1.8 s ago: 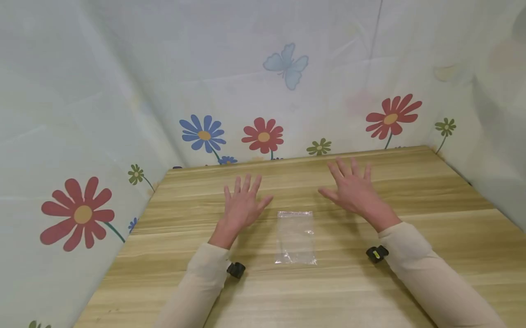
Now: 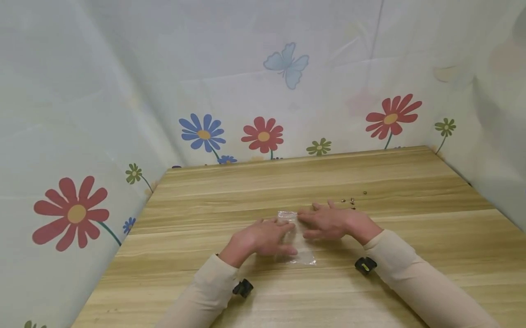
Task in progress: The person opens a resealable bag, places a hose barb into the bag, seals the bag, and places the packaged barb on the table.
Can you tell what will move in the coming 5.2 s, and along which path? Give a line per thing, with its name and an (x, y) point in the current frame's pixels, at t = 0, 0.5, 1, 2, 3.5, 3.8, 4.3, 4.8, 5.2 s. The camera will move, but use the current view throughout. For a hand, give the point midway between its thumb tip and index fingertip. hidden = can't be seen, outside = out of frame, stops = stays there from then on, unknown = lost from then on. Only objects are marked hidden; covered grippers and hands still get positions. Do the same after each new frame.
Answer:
clear resealable plastic bag: (297, 238) (294, 233) (289, 231) (295, 224) (300, 223) (301, 223) (305, 223) (299, 228) (298, 230)
left hand: (290, 235) (290, 229) (288, 235) (279, 229) (280, 214) (281, 216) (287, 222) (290, 219) (290, 217)
right hand: (295, 223) (299, 226) (296, 225) (304, 232) (311, 214) (313, 216) (312, 211) (302, 208) (299, 210)

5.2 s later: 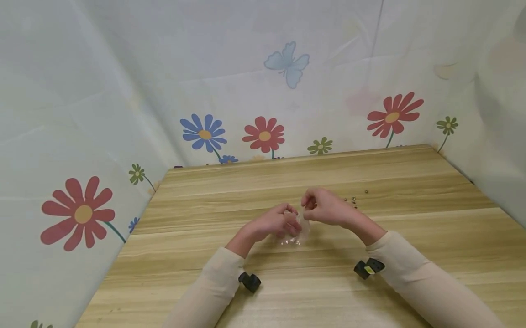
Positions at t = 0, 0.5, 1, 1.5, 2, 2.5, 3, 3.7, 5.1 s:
left hand: (290, 216) (294, 212) (294, 213) (293, 213) (290, 213) (286, 212) (298, 211) stops
right hand: (300, 210) (298, 209) (296, 217) (295, 215) (296, 215) (308, 208) (301, 208) (302, 208) (349, 182)

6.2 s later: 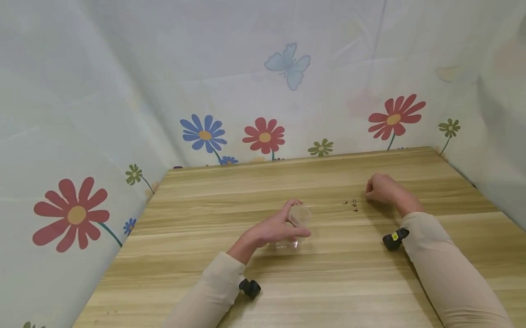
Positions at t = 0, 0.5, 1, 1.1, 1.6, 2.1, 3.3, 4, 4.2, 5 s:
small dark ring-shaped fitting: (360, 193) (353, 193) (325, 198) (322, 201) (306, 213) (300, 216) hidden hidden hidden hidden
small dark hose barb: (355, 210) (355, 210) (355, 210) (355, 210) (355, 210) (355, 210) (355, 210) (355, 210) (355, 209) (350, 201)

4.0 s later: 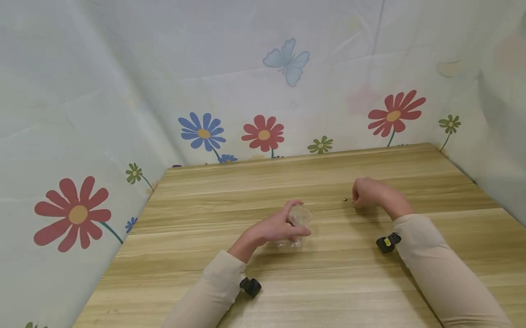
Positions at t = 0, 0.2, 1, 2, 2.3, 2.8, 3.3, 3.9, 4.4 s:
small dark hose barb: (355, 207) (354, 207) (349, 199) (319, 205) (306, 211) (301, 214) hidden hidden hidden
right hand: (350, 203) (350, 204) (344, 197) (314, 205) (303, 211) (296, 211) (304, 202) (330, 191) (337, 194)

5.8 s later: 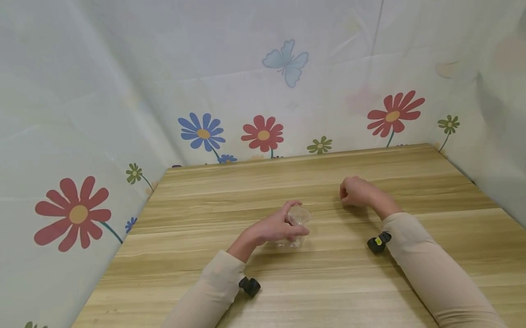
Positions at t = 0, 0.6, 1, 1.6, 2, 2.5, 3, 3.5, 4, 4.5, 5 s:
small dark hose barb: (343, 200) (340, 198) (330, 195) (316, 200) (309, 207) (301, 215) (300, 216) hidden hidden hidden hidden
right hand: (338, 200) (335, 198) (325, 196) (311, 200) (304, 207) (296, 215) (295, 214) (297, 211) (308, 201) (328, 193) (342, 195)

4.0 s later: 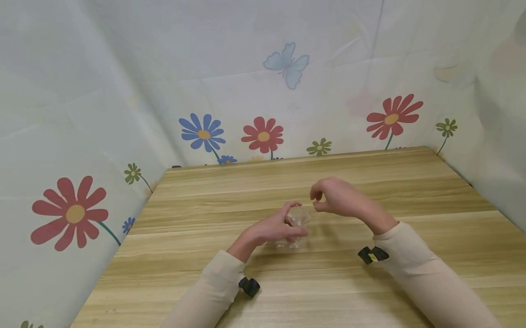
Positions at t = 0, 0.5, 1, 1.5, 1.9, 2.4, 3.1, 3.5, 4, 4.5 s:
small dark metal fitting: (353, 199) (353, 199) (353, 199) (353, 199) (354, 199) (354, 199) (330, 196) (318, 201) (302, 213) (299, 215)
right hand: (308, 202) (327, 194) (341, 196) (346, 198) (348, 199) (349, 199) (326, 196) (314, 201) (299, 213) (296, 216)

